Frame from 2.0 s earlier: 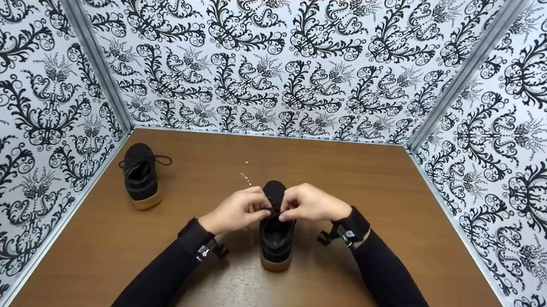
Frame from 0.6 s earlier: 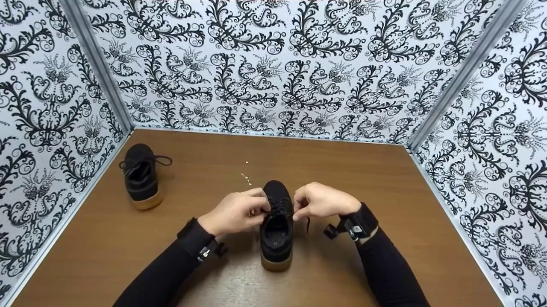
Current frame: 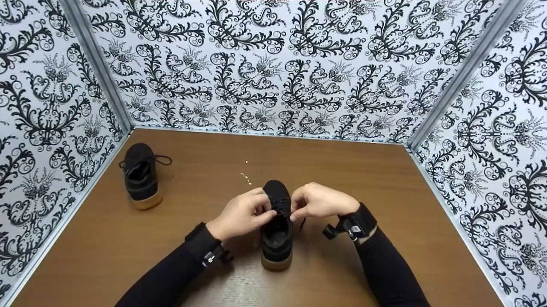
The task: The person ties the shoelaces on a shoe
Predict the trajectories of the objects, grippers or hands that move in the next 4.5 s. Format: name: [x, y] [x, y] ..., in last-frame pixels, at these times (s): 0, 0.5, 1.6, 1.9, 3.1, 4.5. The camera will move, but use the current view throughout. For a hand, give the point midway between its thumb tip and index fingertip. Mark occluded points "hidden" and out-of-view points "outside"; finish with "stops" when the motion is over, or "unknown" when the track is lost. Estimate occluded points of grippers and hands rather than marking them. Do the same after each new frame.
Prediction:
right hand: [295, 220] [295, 219] [289, 212] [292, 210] [284, 209] [284, 211]

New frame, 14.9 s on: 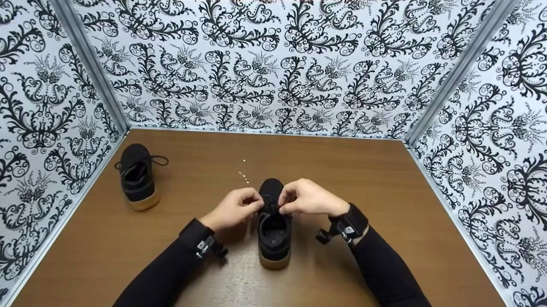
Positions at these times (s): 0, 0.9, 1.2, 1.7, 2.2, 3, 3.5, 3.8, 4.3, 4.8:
right hand: [282, 212] [282, 212] [282, 212] [276, 213] [270, 214] [283, 205] [287, 209] stops

